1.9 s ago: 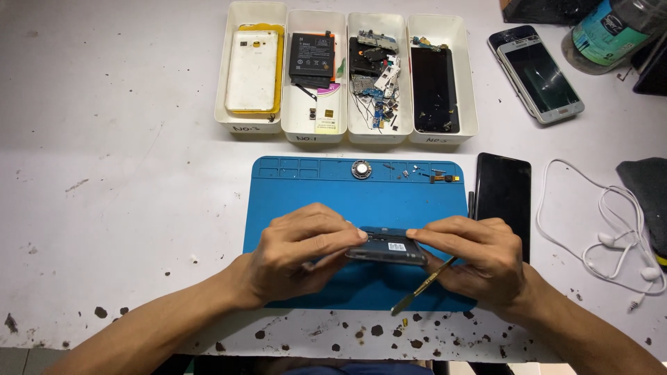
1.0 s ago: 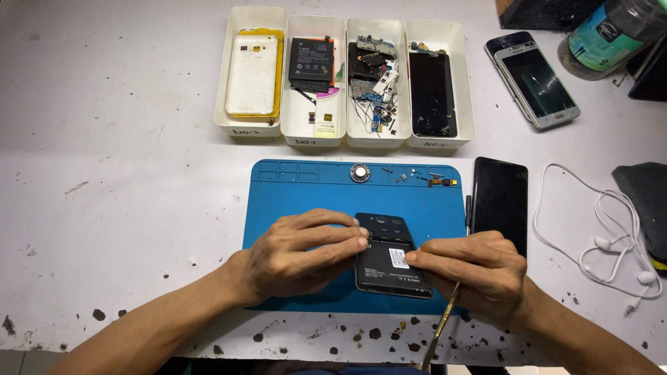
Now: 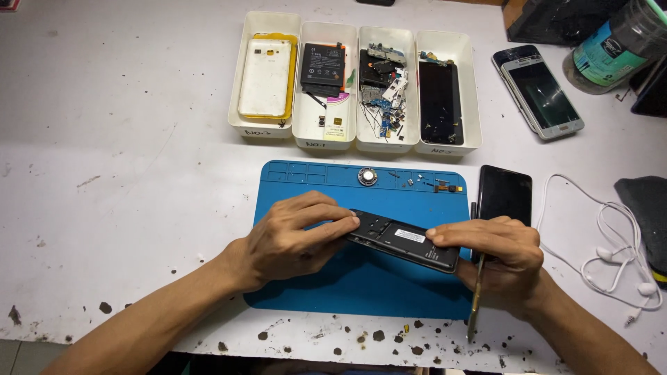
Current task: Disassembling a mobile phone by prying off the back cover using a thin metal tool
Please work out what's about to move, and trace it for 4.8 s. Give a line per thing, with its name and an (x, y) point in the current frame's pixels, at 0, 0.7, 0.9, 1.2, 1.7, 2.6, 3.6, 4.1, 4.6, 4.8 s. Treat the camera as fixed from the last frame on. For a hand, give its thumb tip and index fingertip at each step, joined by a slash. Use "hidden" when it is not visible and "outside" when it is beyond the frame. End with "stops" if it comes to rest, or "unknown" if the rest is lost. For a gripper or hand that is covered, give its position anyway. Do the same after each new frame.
black smartphone with exposed back and white sticker: (399, 240) (396, 245) (394, 248) (396, 249) (394, 250) (393, 251) (392, 256) (394, 251) stops
thin gold metal pry tool: (479, 277) (449, 277) (484, 261) (553, 229) (524, 262) (462, 331) (472, 337) (436, 345) (496, 337) (526, 313)
left hand: (348, 230)/(356, 224) (356, 248)/(361, 239) (355, 253)/(364, 243) (357, 257)/(364, 244) (360, 260)/(377, 246) (360, 260)/(377, 246) (380, 277)/(386, 257) (389, 272)/(388, 253) (386, 266)/(384, 251) (385, 267)/(384, 250)
right hand: (453, 249)/(438, 240) (417, 256)/(419, 245) (488, 246)/(469, 224) (493, 251)/(478, 231) (446, 271)/(437, 260) (416, 295)/(413, 278) (420, 306)/(414, 289) (405, 310)/(406, 298) (445, 309)/(432, 291) (460, 287)/(449, 274)

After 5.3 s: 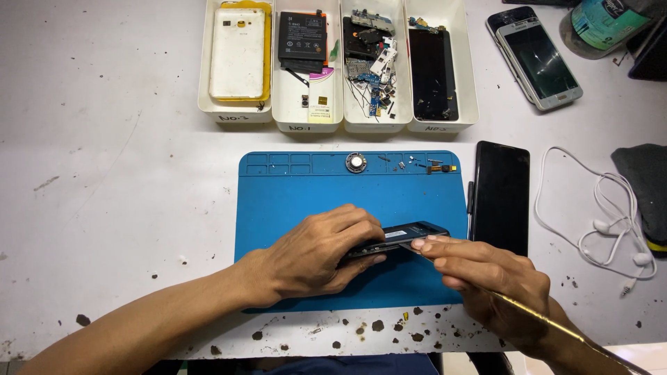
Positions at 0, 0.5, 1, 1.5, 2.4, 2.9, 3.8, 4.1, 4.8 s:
thin gold metal pry tool: (526, 310) (463, 328) (519, 321) (556, 279) (499, 326) (443, 331) (564, 297) (499, 323) (486, 335)
left hand: (384, 260)/(380, 242) (383, 260)/(380, 242) (377, 256)/(394, 245) (379, 257)/(395, 248) (377, 261)/(396, 260) (376, 258)/(398, 256) (375, 258)/(397, 257) (373, 257)/(396, 250) (368, 260)/(398, 257)
right hand: (447, 281)/(437, 265) (416, 291)/(418, 273) (458, 295)/(444, 274) (478, 265)/(467, 250) (447, 295)/(440, 275) (425, 296)/(421, 285) (481, 277)/(473, 264) (460, 294)/(448, 270) (451, 305)/(441, 287)

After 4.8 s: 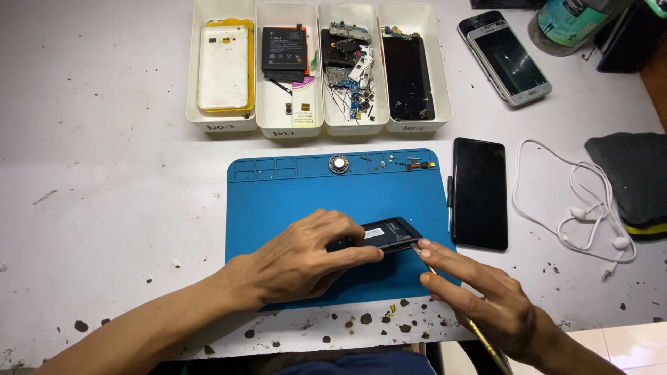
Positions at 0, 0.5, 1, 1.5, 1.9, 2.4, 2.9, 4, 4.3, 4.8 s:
black smartphone with exposed back and white sticker: (370, 236) (364, 227) (363, 219) (367, 225) (368, 228) (368, 229) (366, 224) (360, 216) (361, 217) (362, 230)
thin gold metal pry tool: (467, 320) (461, 309) (513, 305) (548, 203) (543, 195) (536, 188) (559, 192) (507, 225) (550, 220) (537, 201)
left hand: (353, 254)/(381, 249) (385, 240)/(403, 201) (368, 229)/(394, 196) (367, 239)/(398, 206) (369, 241)/(399, 209) (368, 245)/(398, 210) (373, 253)/(386, 198) (369, 253)/(386, 231) (369, 254)/(388, 232) (373, 263)/(381, 218)
right hand: (434, 293)/(422, 276) (435, 282)/(411, 264) (462, 288)/(453, 273) (480, 218)/(461, 210) (479, 211)/(462, 207) (472, 209)/(453, 206) (483, 214)/(459, 213) (469, 232)/(450, 227) (476, 231)/(452, 229) (474, 225)/(448, 226)

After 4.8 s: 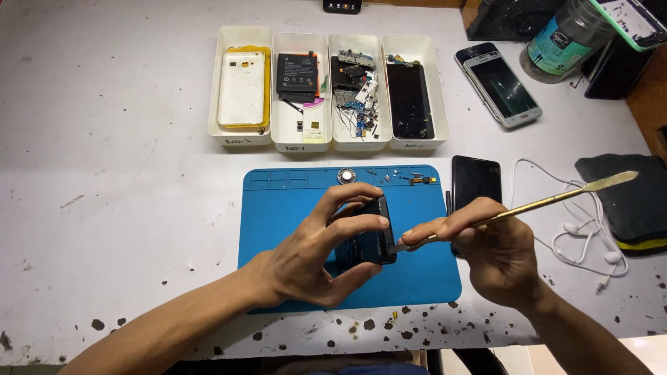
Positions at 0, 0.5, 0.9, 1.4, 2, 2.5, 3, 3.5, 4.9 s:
black smartphone with exposed back and white sticker: (367, 234) (365, 233) (364, 232) (365, 233) (362, 233) (362, 235) (361, 233) (361, 233) (358, 218)
thin gold metal pry tool: (520, 210) (489, 226) (523, 217) (531, 218) (531, 253) (513, 248) (515, 276) (522, 272) (413, 237)
left hand: (376, 265)/(384, 223) (374, 267)/(379, 228) (373, 264)/(383, 231) (374, 262)/(385, 232) (375, 264)/(383, 231) (375, 262)/(374, 220) (377, 262)/(378, 214) (373, 265)/(364, 214) (346, 193)/(336, 164)
right hand: (466, 231)/(443, 233) (458, 236)/(438, 236) (471, 230)/(449, 229) (471, 241)/(445, 242) (468, 262)/(442, 262) (461, 258)/(447, 257) (461, 275)/(442, 276) (461, 268)/(443, 267) (378, 308)/(375, 232)

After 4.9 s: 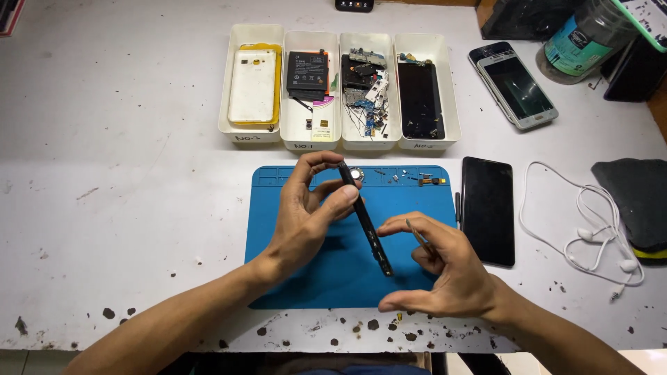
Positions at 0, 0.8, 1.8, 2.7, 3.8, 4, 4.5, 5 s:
black smartphone with exposed back and white sticker: (365, 218) (381, 232) (374, 243) (372, 242) (370, 232) stops
thin gold metal pry tool: (420, 239) (476, 279) (537, 185) (538, 200) (542, 218) (542, 222) (543, 217) (534, 257)
left hand: (353, 192)/(343, 163) (359, 206)/(358, 191) (377, 266)/(381, 216) (373, 263)/(377, 213) (374, 254)/(379, 198) (376, 254)/(379, 199) (378, 256)/(379, 204) (379, 254)/(379, 205)
right hand: (382, 309)/(382, 232) (407, 256)/(411, 236) (461, 212)/(466, 198) (438, 230)/(446, 210) (435, 234)/(446, 223) (434, 234)/(442, 224) (428, 221)/(436, 215) (410, 236)/(410, 231)

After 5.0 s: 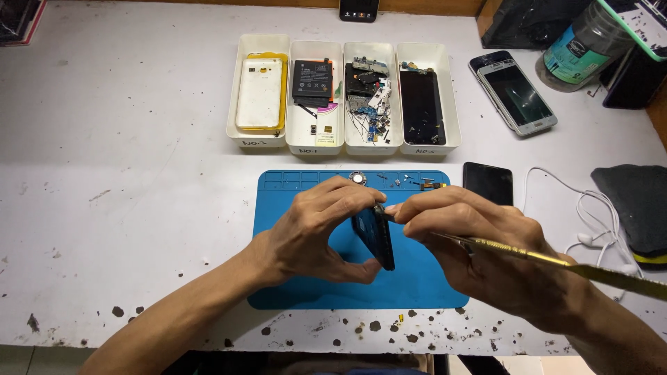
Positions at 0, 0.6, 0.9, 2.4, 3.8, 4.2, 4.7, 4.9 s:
black smartphone with exposed back and white sticker: (374, 235) (374, 232) (374, 228) (353, 237) (364, 236) stops
thin gold metal pry tool: (526, 254) (524, 178) (513, 172) (419, 231) (425, 223) (428, 222) (427, 226) (428, 228)
left hand: (381, 254)/(381, 206) (377, 253)/(381, 202) (379, 250)/(383, 191) (370, 263)/(378, 217) (351, 264)/(356, 237) (352, 259)/(359, 239) (350, 260)/(359, 243) (351, 263)/(359, 244)
right hand: (410, 235)/(409, 230) (422, 210)/(420, 202) (422, 205)/(433, 190) (430, 246)/(415, 226) (403, 267)/(400, 216) (409, 258)/(400, 218) stops

